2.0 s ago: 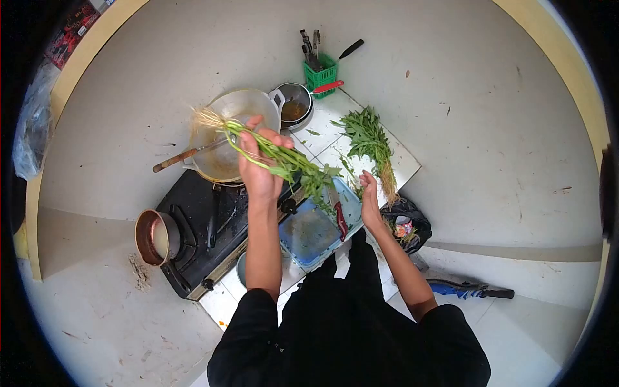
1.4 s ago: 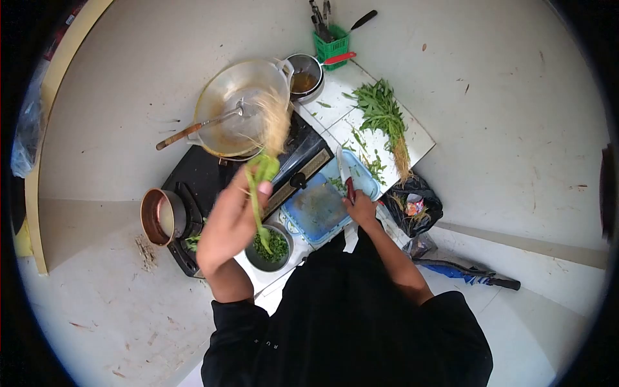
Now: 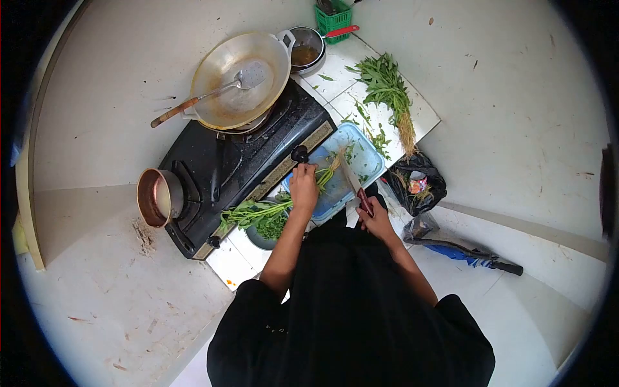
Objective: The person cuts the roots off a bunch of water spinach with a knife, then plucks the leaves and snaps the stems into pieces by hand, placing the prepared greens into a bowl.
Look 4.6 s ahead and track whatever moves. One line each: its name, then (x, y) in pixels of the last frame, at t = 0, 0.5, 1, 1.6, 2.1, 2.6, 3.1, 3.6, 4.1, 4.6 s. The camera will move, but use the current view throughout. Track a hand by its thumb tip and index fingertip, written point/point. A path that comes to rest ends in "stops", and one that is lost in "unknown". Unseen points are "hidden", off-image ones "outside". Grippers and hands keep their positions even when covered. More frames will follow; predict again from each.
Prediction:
red-handled knife: (355, 184) (359, 187) (355, 191) (350, 189) (348, 198) (347, 198) (347, 198) (346, 199) stops
left hand: (313, 172)/(315, 165) (300, 170)/(298, 164) (310, 167)/(309, 161) (326, 180)/(323, 176) stops

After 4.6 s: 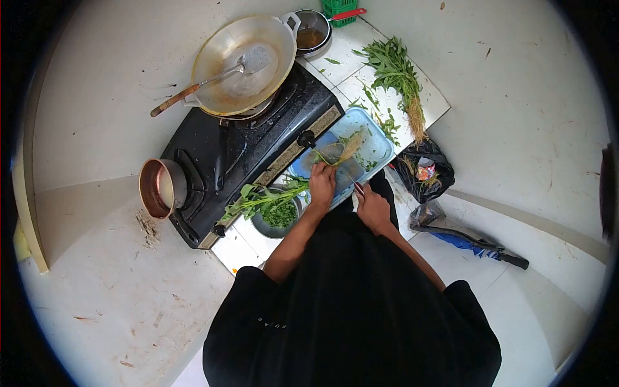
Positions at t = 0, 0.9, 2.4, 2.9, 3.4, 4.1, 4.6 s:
red-handled knife: (353, 181) (350, 171) (348, 164) (351, 168) (351, 166) (318, 152) (313, 154)
bunch of water spinach: (293, 192) (287, 192) (279, 192) (279, 192) (279, 192) (279, 192) (272, 194)
water spinach roots: hidden (354, 147) (447, 160) (463, 165) (448, 171) (440, 173) (440, 173)
left hand: (335, 166)/(334, 163) (333, 161)/(330, 154) (343, 173)/(351, 177) (347, 174)/(355, 178) (346, 172)/(354, 176) (310, 161)/(301, 158) (298, 166)/(295, 161)
right hand: (358, 192)/(364, 191) (355, 186)/(358, 184) (454, 168)/(457, 161) (466, 171)/(470, 163) (441, 175)/(443, 170) (337, 184)/(334, 173) (330, 175)/(324, 163)

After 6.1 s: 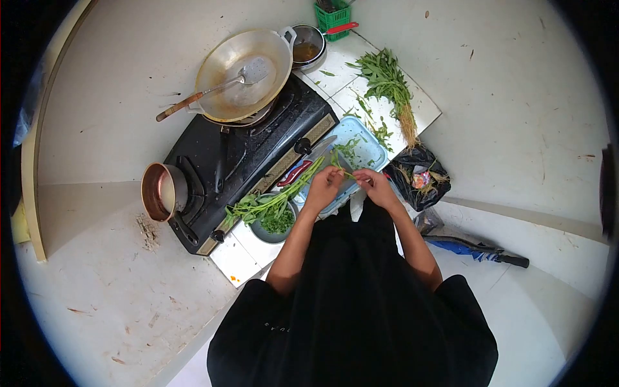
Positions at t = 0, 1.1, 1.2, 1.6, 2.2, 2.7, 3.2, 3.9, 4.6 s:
bunch of water spinach: (281, 197) (272, 198) (271, 200) (274, 197) (286, 177) (294, 170) stops
leafy water spinach stalk: hidden hidden hidden hidden (298, 178) (304, 165) (292, 180) (259, 235) (311, 171)
left hand: (342, 173)/(343, 170) (291, 190)/(288, 185) (292, 189)/(289, 185) (300, 182)/(293, 179) (281, 189)/(274, 182) (264, 197)/(251, 179) (276, 174)/(272, 166) (231, 187)/(251, 185) (274, 157)/(274, 154)
right hand: (356, 182)/(352, 171) (317, 175)/(313, 168) (317, 175)/(314, 169) (320, 173)/(319, 167) (339, 170)/(337, 166) (352, 165)/(348, 161) (333, 177)/(327, 178) (311, 180)/(305, 159) (341, 150)/(314, 173)

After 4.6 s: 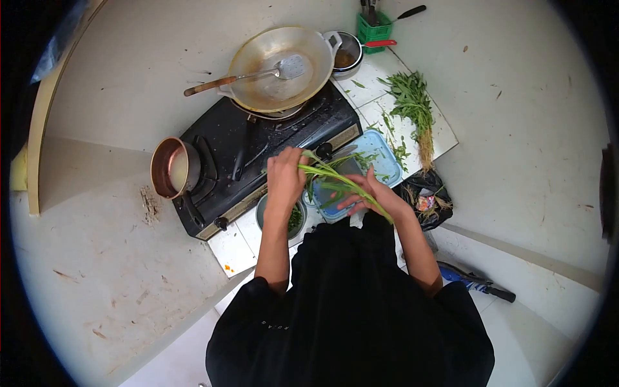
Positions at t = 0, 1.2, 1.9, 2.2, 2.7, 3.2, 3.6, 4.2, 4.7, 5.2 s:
leafy water spinach stalk: (336, 176) (363, 156) (379, 150) (465, 141) (405, 153) (393, 155) (393, 157) stops
left hand: (303, 156)/(302, 153) (377, 180)/(374, 177) (390, 170)/(388, 167) (379, 147)/(377, 145) (390, 163)/(388, 163) (392, 171)/(386, 170) (387, 170)/(383, 170) (379, 154)/(377, 145) (378, 161)/(379, 160) (389, 154)/(387, 155)
right hand: (370, 162)/(337, 179) (396, 183)/(391, 180) (412, 181)/(407, 180) (461, 179)/(455, 175) (401, 170)/(397, 166) (385, 181)/(391, 170) (388, 177)/(386, 176) (392, 177)/(391, 173) (396, 177)/(391, 176) (400, 181)/(391, 179)

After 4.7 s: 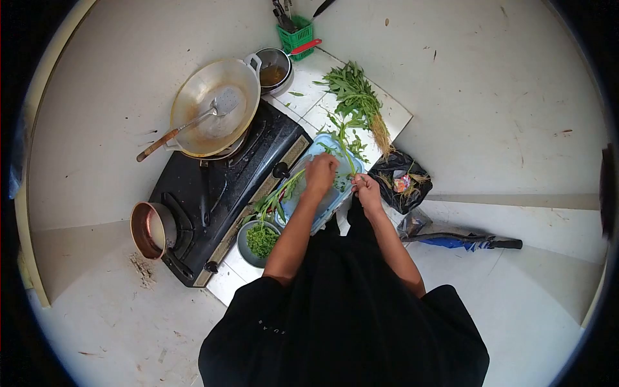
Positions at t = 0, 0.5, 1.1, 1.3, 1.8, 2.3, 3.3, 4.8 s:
left hand: (334, 163)/(335, 162) (342, 153)/(341, 154) (353, 159)/(351, 161) (351, 157)/(350, 157) (345, 147)/(343, 146) (350, 152)/(347, 155) (324, 138)/(324, 145) (322, 139)/(324, 148)
right hand: (356, 173)/(351, 174) (361, 175)/(352, 176) (358, 166)/(355, 167) (359, 167)/(356, 168) (359, 166)/(359, 161) (355, 175)/(359, 168) (360, 176)/(358, 174) (360, 171)/(358, 175)

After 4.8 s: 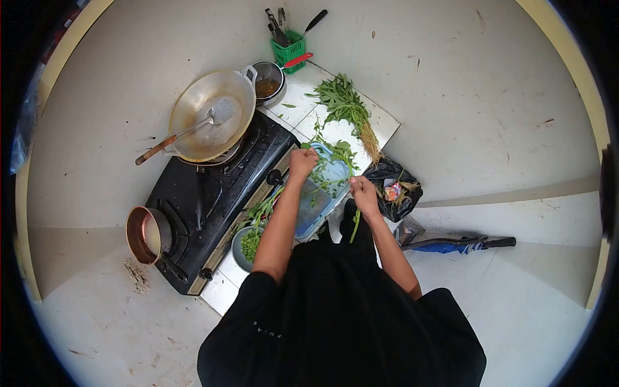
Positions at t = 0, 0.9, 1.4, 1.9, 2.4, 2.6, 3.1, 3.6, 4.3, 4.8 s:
left hand: (314, 147)/(315, 155) (332, 150)/(334, 157) (329, 155)/(325, 161) (322, 153)/(317, 158) (314, 148)/(312, 154) (315, 154)/(314, 157) (347, 167)/(343, 172) (340, 171)/(333, 171) (334, 162)/(327, 159) (350, 168)/(346, 159)
right hand: (351, 176)/(349, 181) (346, 183)/(343, 186) (351, 176)/(347, 181) (341, 177)/(340, 183) (352, 179)/(350, 180) (356, 178)/(357, 172) (354, 180)/(352, 173) (356, 180)/(353, 175) (367, 177)/(366, 174) (366, 177)/(358, 179)

